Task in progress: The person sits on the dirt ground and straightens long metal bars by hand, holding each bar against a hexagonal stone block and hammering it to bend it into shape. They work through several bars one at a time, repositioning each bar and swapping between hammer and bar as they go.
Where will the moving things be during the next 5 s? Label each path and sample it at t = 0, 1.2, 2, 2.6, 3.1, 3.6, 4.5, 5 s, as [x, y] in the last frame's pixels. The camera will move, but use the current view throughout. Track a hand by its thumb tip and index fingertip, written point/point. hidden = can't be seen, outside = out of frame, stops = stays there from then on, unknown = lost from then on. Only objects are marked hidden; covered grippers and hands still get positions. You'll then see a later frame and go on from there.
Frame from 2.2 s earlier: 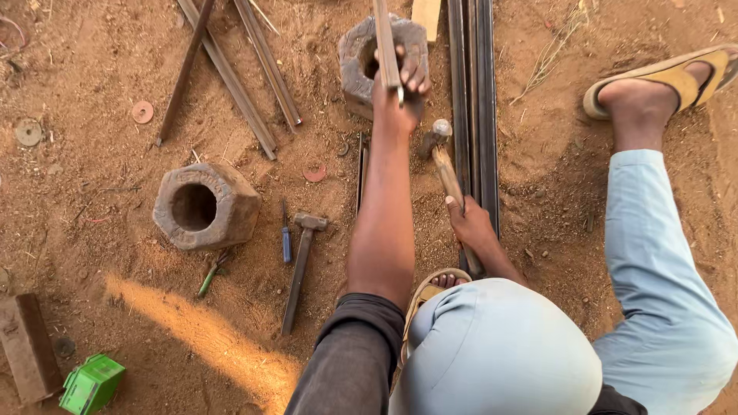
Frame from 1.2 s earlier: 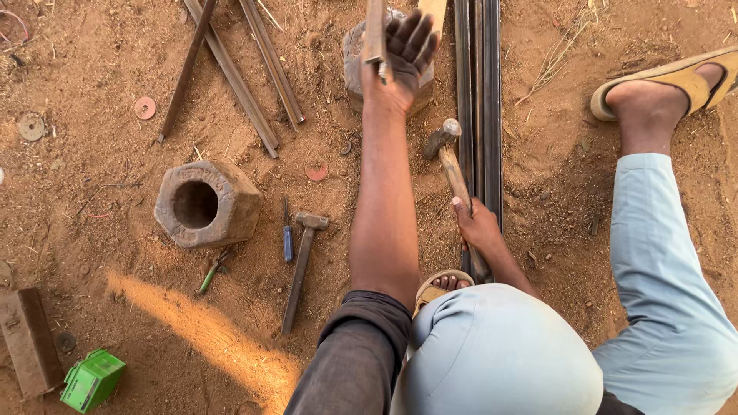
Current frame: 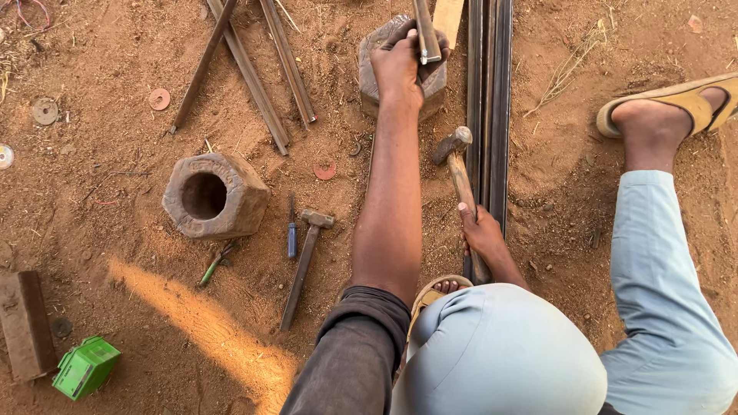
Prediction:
wooden-handled sledge hammer: [461, 182] [460, 182] [554, 83] [496, 52] [432, 79] [495, 23] [464, 185] [466, 190]
dark gray angle iron bar: [423, 23] [408, 88] [414, 109] [407, 113] [406, 114] [412, 101] [414, 44] [408, 40]
left hand: [415, 35]/[418, 19] [398, 151]/[416, 174] [409, 184]/[414, 207] [405, 179]/[409, 203] [405, 168]/[412, 198] [406, 151]/[412, 179] [410, 55]/[434, 74] [408, 68]/[423, 89]
right hand: [459, 205]/[460, 215] [458, 201]/[457, 217] [519, 151]/[516, 147] [494, 88]/[489, 95] [444, 90]/[443, 94] [474, 61]/[471, 51] [459, 203]/[465, 218] [467, 211]/[466, 226]

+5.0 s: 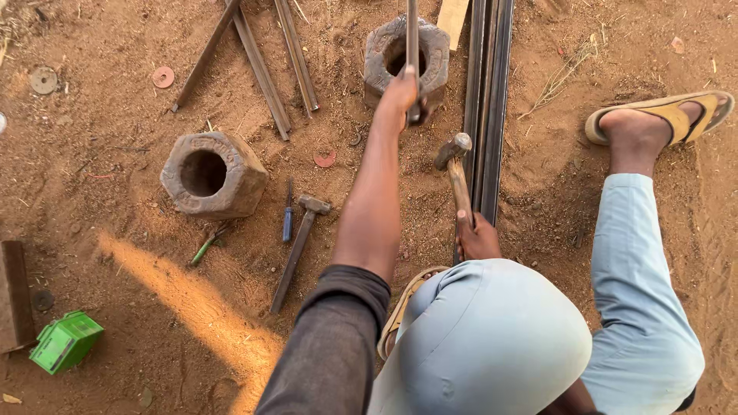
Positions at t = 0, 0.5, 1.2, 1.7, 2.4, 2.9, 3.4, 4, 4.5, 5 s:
wooden-handled sledge hammer: [459, 187] [531, 59] [503, 33] [419, 49] [477, 135] [455, 199] [462, 212] [461, 204] [455, 201] [454, 200]
dark gray angle iron bar: [412, 40] [407, 81] [405, 102] [407, 121] [385, 165] [332, 218] [336, 209] stops
rusty angle iron bar: [295, 48] [295, 48] [295, 48] [295, 48] [295, 48] [295, 48] [296, 54] [363, 42] [402, 64] [416, 28]
left hand: [410, 65]/[423, 87] [396, 156]/[399, 173] [395, 195]/[393, 205] [401, 204]/[399, 216] [377, 259]/[373, 277] [335, 237]/[331, 249] [311, 84]/[300, 96] [393, 96]/[389, 98] [392, 147]/[389, 149] [409, 48]/[420, 63]
right hand: [459, 206]/[456, 221] [491, 89]/[492, 76] [487, 49]/[499, 11] [431, 76]/[434, 76] [474, 169]/[473, 179] [457, 223]/[459, 234] [466, 240]/[470, 247] [466, 234]/[471, 242] [459, 229]/[462, 241] [456, 227]/[457, 238]

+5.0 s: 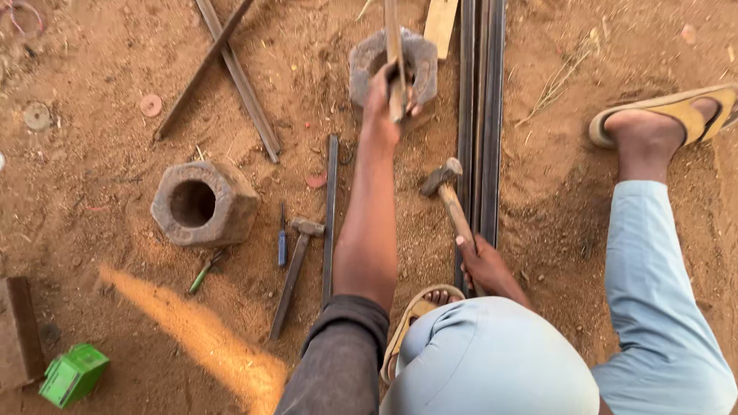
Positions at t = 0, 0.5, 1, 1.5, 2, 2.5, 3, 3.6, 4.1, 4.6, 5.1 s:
wooden-handled sledge hammer: [454, 210] [454, 211] [453, 211] [455, 211] [498, 141] [446, 79] [492, 38] [472, 33] [453, 59] [436, 71] [450, 201]
rusty angle iron bar: [393, 44] [402, 31] [394, 25] [405, 67] [390, 87] [401, 51] [390, 98] [388, 150] [377, 161] [390, 152] [416, 75]
left hand: [395, 58]/[407, 72] [399, 30]/[414, 39] [371, 23]/[405, 39] [393, 84]/[411, 99] [397, 141]/[406, 150] [404, 134]/[413, 144] [396, 178]/[410, 189] [390, 217]/[398, 233] [377, 227]/[388, 251] [385, 217]/[391, 235] [412, 98]/[426, 107]
right hand: [458, 239]/[460, 249] [458, 241]/[459, 251] [458, 242]/[458, 250] [459, 241]/[458, 253] [493, 206]/[498, 200] [442, 114]/[449, 116] [462, 66]/[455, 81] [455, 68]/[456, 58] [451, 74]/[445, 82] [437, 96]/[435, 111] [446, 224]/[454, 232]

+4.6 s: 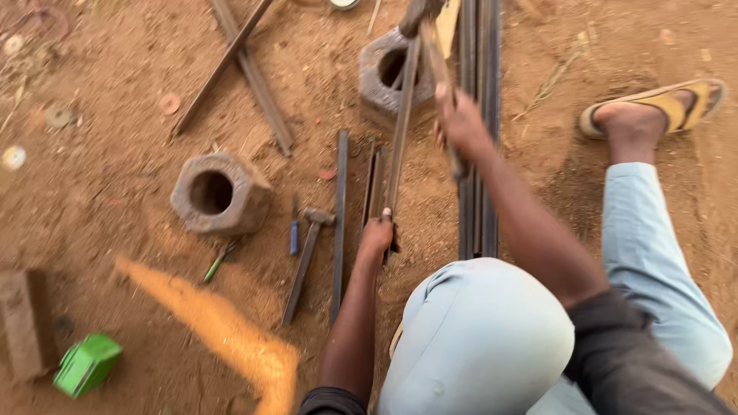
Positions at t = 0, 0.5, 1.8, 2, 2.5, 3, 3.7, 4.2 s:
wooden-handled sledge hammer: [438, 69] [452, 194] [449, 195] [452, 193] [465, 234] [464, 236] [463, 227] [465, 225]
rusty angle iron bar: [400, 138] [418, 70] [407, 69] [407, 88] [412, 111] [395, 100] [403, 95] [422, 55]
left hand: [389, 212]/[395, 229] [416, 95]/[429, 104] [405, 95]/[414, 105] [412, 136]/[416, 146] [394, 67]/[397, 33] [363, 75]/[360, 53] [396, 143]/[408, 150] [418, 63]/[433, 66]
right hand: [440, 92]/[438, 107] [448, 215]/[456, 224] [448, 222]/[456, 232] [453, 223]/[458, 233] [474, 262]/[475, 271] [473, 262]/[474, 264] [470, 254]/[476, 259] [473, 252]/[474, 260]

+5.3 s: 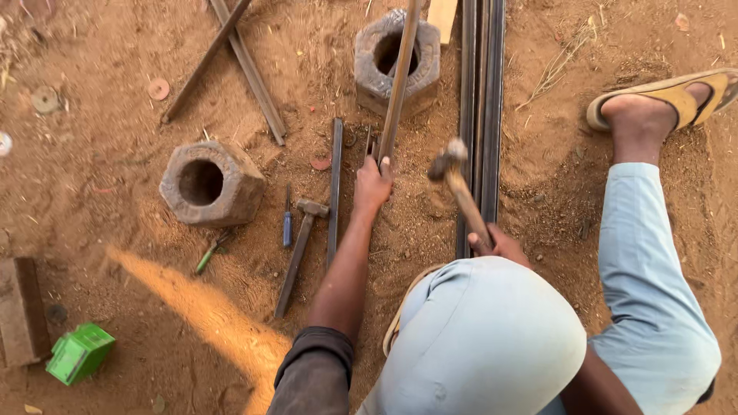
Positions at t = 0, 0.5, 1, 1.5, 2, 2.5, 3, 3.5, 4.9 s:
wooden-handled sledge hammer: [465, 201] [465, 31] [452, 26] [474, 23] [436, 61] [457, 192] [463, 200] [470, 216] [466, 197]
rusty angle iron bar: [399, 83] [398, 103] [395, 110] [394, 121] [382, 135] [371, 179] [374, 221] stops
rusty angle iron bar: [247, 63] [247, 63] [247, 63] [247, 63] [247, 63] [247, 63] [247, 63] [261, 87] [369, 81]
thin dark rusty metal bar: [206, 58] [206, 58] [206, 58] [206, 58] [206, 58] [206, 58] [206, 58] [206, 58] [315, 38]
left hand: [387, 158]/[382, 164] [395, 163]/[394, 181] [394, 192]/[391, 213] [394, 191]/[398, 205] [387, 202]/[397, 218] [363, 253]/[363, 268] [292, 159]/[284, 158] [294, 112]/[282, 119] [399, 100]/[409, 107]
right hand: [468, 235]/[475, 238] [448, 70]/[457, 50] [441, 49]/[454, 25] [464, 37]/[463, 37] [445, 67]/[442, 75] [522, 141]/[516, 148] [493, 200]/[491, 211] [471, 242]/[472, 251] [471, 221]/[469, 230]

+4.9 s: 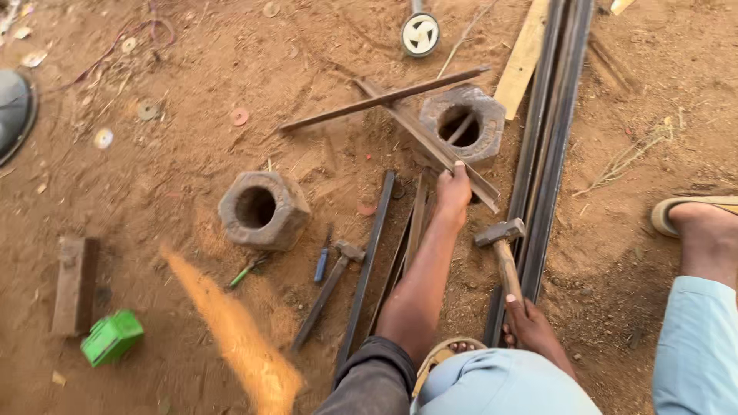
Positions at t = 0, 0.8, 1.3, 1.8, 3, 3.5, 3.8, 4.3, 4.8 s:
wooden-handled sledge hammer: [507, 271] [506, 271] [503, 268] [490, 270] [491, 265] [623, 164] [496, 145] [599, 136] [543, 135]
rusty angle iron bar: [429, 143] [400, 240] [421, 230] [465, 112] [462, 135] [453, 139] [453, 149] [447, 173] [436, 186]
thin dark rusty metal bar: [386, 98] [356, 142] stops
left hand: [455, 163]/[464, 170] [399, 267]/[406, 277] [401, 285]/[395, 291] [456, 104]/[461, 115] [460, 153]/[476, 167] [454, 177]/[464, 193] [452, 183]/[461, 200] [444, 224]/[456, 240] [428, 244]/[434, 259]
right hand: [509, 298]/[505, 305] [506, 293]/[502, 305] [500, 290]/[496, 301] [486, 296]/[500, 300] [483, 289]/[493, 298] [570, 198]/[564, 197] [492, 159]/[491, 171] [576, 141]/[584, 111] [544, 144]/[530, 143]

